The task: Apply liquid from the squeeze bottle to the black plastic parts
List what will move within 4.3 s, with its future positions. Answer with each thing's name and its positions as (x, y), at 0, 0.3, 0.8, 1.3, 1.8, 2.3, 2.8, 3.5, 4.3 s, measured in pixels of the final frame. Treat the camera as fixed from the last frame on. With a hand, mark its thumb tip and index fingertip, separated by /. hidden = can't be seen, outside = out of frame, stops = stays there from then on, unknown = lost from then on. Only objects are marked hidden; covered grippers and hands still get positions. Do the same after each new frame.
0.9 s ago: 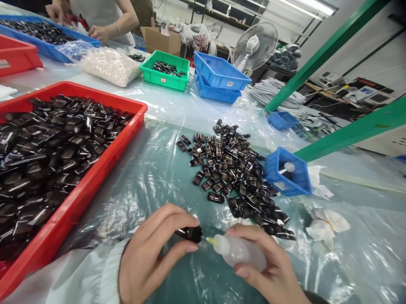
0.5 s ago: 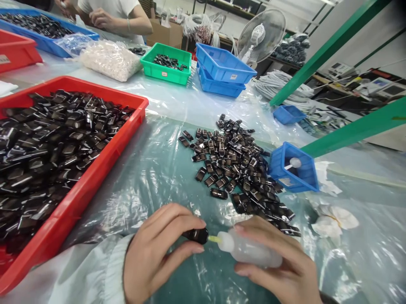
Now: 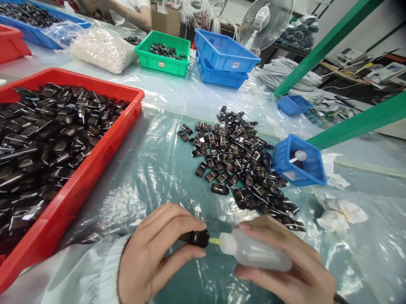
small glossy black plastic part: (196, 238) (196, 239) (196, 239) (188, 225) (190, 229) (190, 224) (190, 222) (190, 223) (162, 188)
translucent squeeze bottle with yellow tip: (254, 250) (254, 251) (252, 251) (233, 242) (233, 242) (233, 238) (234, 241) (235, 241) (230, 209)
left hand: (200, 245)/(205, 228) (200, 246)/(204, 230) (199, 247)/(204, 231) (190, 229)/(198, 211) (187, 231)/(203, 224) (186, 227)/(198, 214) (187, 226)/(197, 212) (186, 227)/(196, 214) (162, 185)/(165, 186)
right hand: (235, 265)/(243, 229) (236, 269)/(244, 229) (237, 271)/(241, 229) (226, 254)/(220, 222) (222, 257)/(219, 224) (223, 249)/(221, 222) (219, 253)/(220, 227) (219, 253)/(220, 225) (237, 219)/(250, 207)

